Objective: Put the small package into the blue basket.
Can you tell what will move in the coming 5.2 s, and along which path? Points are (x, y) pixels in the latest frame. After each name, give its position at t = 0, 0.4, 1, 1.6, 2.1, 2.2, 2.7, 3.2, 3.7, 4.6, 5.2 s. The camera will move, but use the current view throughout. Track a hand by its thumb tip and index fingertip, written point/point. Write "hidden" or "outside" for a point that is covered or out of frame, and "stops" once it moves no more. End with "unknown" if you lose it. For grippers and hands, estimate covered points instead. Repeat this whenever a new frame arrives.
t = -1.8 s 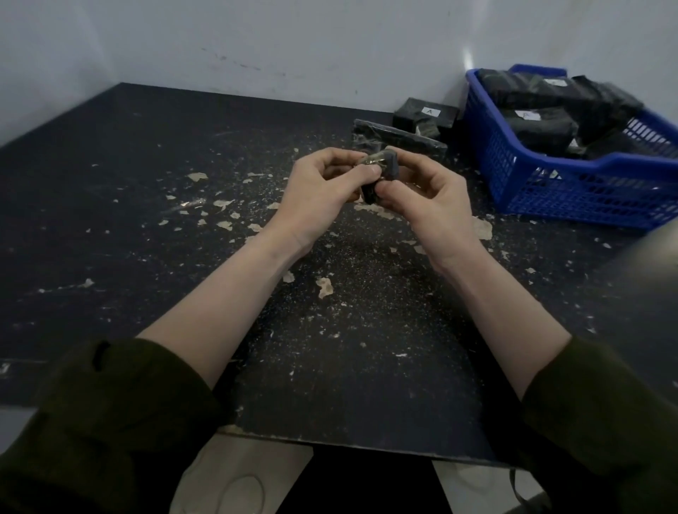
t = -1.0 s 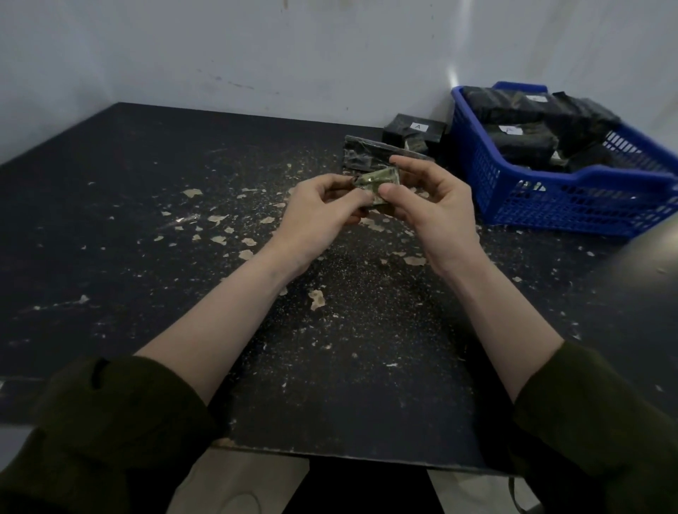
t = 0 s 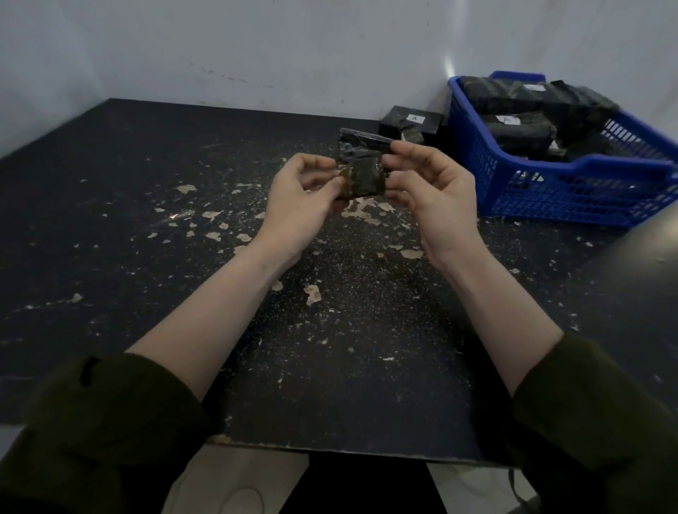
small cube-shaped black package: (364, 176) (354, 175) (363, 176) (366, 187) (363, 189) (362, 188) (363, 177) (368, 171) (365, 168) (638, 76) (553, 170)
left hand: (342, 182)/(338, 168) (355, 174)/(336, 167) (349, 175)/(348, 170) (359, 189)/(362, 167) (356, 192)/(355, 172) (357, 193)/(354, 172) (352, 183)/(350, 159) (356, 188)/(348, 156) (350, 179)/(349, 152) (582, 96)/(570, 80) (525, 145)/(516, 133)
right hand: (390, 179)/(389, 151) (368, 187)/(373, 162) (361, 195)/(378, 156) (373, 187)/(376, 164) (370, 191)/(374, 163) (368, 192)/(373, 162) (372, 198)/(378, 157) (368, 192)/(378, 155) (368, 197)/(378, 152) (604, 123)/(622, 68) (567, 171)/(559, 164)

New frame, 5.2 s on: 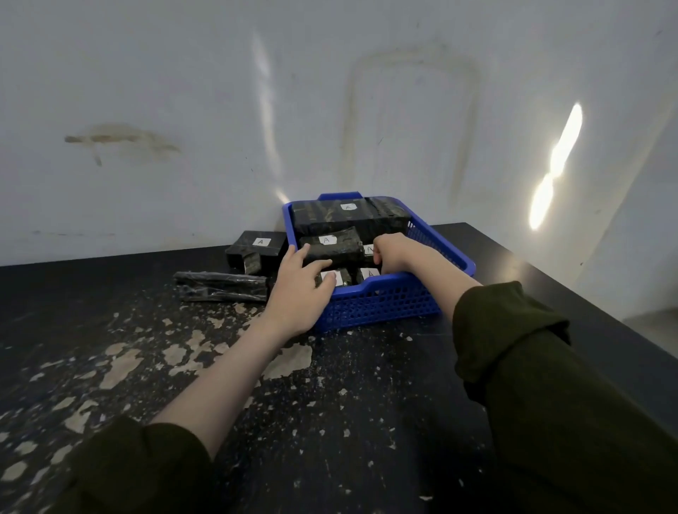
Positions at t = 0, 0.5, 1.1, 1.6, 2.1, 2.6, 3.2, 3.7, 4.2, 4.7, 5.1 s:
small cube-shaped black package: (369, 276) (362, 276) (354, 277) stops
long flat plastic-wrapped package: (222, 286) (222, 286) (212, 287) (170, 313) (173, 325) (153, 350) (168, 343) (166, 339) (174, 338) (169, 338) (177, 336)
left hand: (330, 268)/(328, 254) (315, 271)/(306, 250) (162, 335)/(146, 313) (126, 303)/(146, 314) (136, 332)/(130, 315) (142, 325)/(144, 314) (149, 334)/(110, 321) (152, 348)/(146, 331) (152, 340)/(143, 334) (139, 334)/(137, 331) (155, 335)/(141, 332)
right hand: (383, 273)/(378, 265) (384, 273)/(367, 275) (231, 299)/(221, 259) (198, 320)/(184, 295) (188, 326)/(221, 283) (161, 350)/(185, 321) (184, 342)/(223, 312) (183, 343)/(205, 321) (200, 336)/(205, 330) (199, 345)/(198, 322) (184, 339)/(213, 322)

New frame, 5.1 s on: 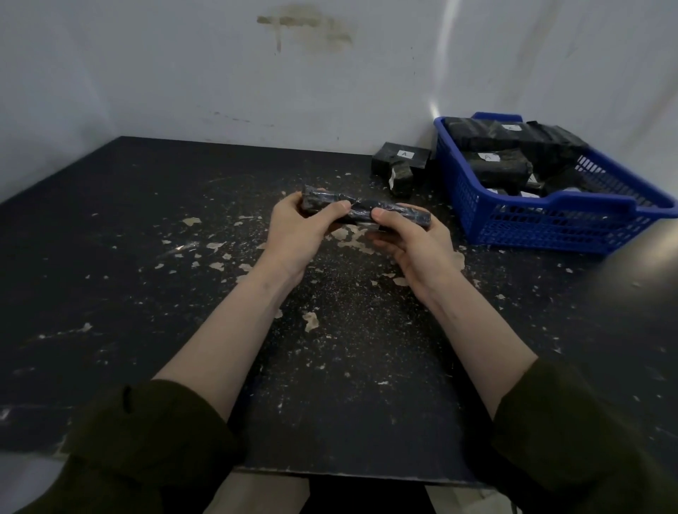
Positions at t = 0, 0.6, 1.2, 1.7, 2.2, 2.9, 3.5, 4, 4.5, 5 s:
long flat plastic-wrapped package: (363, 210) (369, 209) (360, 214) (363, 207) (356, 207) (360, 207) (360, 198) (367, 198) (363, 192) (380, 204)
left hand: (347, 204)/(335, 199) (343, 208)/(337, 188) (344, 213)/(330, 189) (338, 206)/(331, 195) (336, 196)/(327, 188) (348, 209)/(336, 193) (355, 191)/(353, 183) (365, 210)/(361, 179) (322, 191)/(353, 179) (359, 197)/(346, 186)
right hand: (372, 213)/(385, 208) (397, 215)/(404, 187) (374, 214)/(389, 203) (393, 213)/(393, 206) (375, 211)/(382, 194) (401, 207)/(398, 204) (377, 209)/(368, 190) (378, 215)/(376, 192) (393, 190)/(399, 169) (382, 198)/(423, 183)

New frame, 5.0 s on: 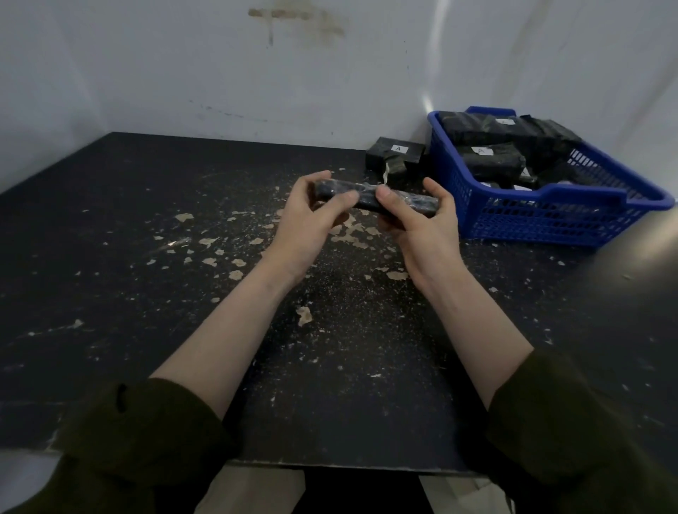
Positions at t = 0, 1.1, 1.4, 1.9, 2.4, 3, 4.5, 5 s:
long flat plastic-wrapped package: (373, 198) (370, 184) (360, 190) (363, 192) (334, 154) (379, 189) (521, 187) (562, 179)
left hand: (352, 191)/(339, 180) (344, 191)/(337, 182) (377, 187)/(350, 173) (357, 201)/(340, 170) (350, 189)/(348, 175) (329, 196)/(327, 184) (498, 176)/(487, 172) (466, 161)/(462, 152)
right hand: (374, 192)/(415, 177) (369, 195)/(383, 178) (348, 220)/(362, 175) (377, 198)/(366, 187) (361, 214)/(359, 185) (383, 196)/(420, 162) (574, 185)/(575, 181) (563, 204)/(556, 205)

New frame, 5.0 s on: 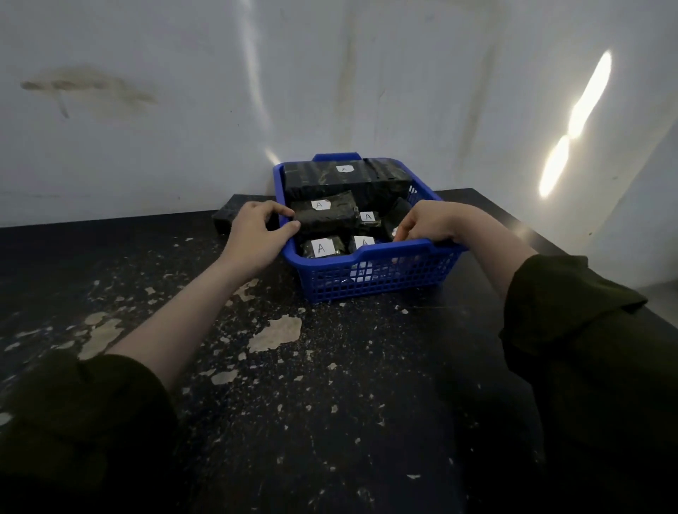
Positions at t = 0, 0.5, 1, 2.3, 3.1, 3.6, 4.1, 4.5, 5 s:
small oblong black package: hidden hidden hidden (167, 303) (180, 298) (178, 289) (145, 286) (151, 293) (163, 289)
left hand: (297, 222)/(294, 212) (268, 219)/(260, 197) (173, 259)/(158, 230) (143, 306)/(149, 301) (148, 301)/(155, 298) (145, 297)/(134, 288) (147, 298)/(130, 270) (139, 299)/(149, 285) (120, 299)/(133, 300)
right hand: (402, 248)/(395, 250) (378, 233)/(374, 219) (206, 261)/(227, 208) (175, 299)/(179, 280) (174, 300)/(174, 282) (171, 294)/(181, 269) (152, 312)/(154, 292) (152, 315)/(156, 292) (157, 311)/(172, 283)

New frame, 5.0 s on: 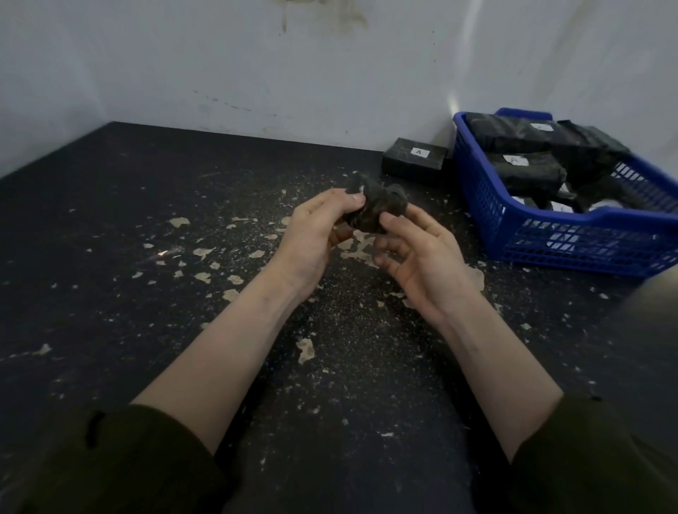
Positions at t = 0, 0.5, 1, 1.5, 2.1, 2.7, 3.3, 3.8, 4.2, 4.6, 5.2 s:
small oblong black package: (376, 205) (375, 218) (377, 221) (381, 206) (370, 208) (383, 209) (395, 213) (383, 217) (377, 210) (380, 217) (377, 213)
left hand: (362, 200)/(368, 205) (362, 207)/(361, 201) (364, 220)/(370, 205) (364, 203)/(359, 200) (364, 208)/(359, 201) (360, 206)/(360, 199) (371, 204)/(378, 211) (367, 219)/(370, 194) (360, 211)/(359, 183) (369, 214)/(371, 209) (367, 212)/(367, 203)
right hand: (378, 222)/(381, 202) (379, 225)/(380, 212) (384, 223)/(384, 212) (392, 213)/(390, 195) (376, 221)/(382, 197) (368, 227)/(396, 197) (400, 216)/(394, 203) (386, 226)/(391, 194) (380, 226)/(390, 183) (386, 222)/(392, 199) (385, 218)/(385, 209)

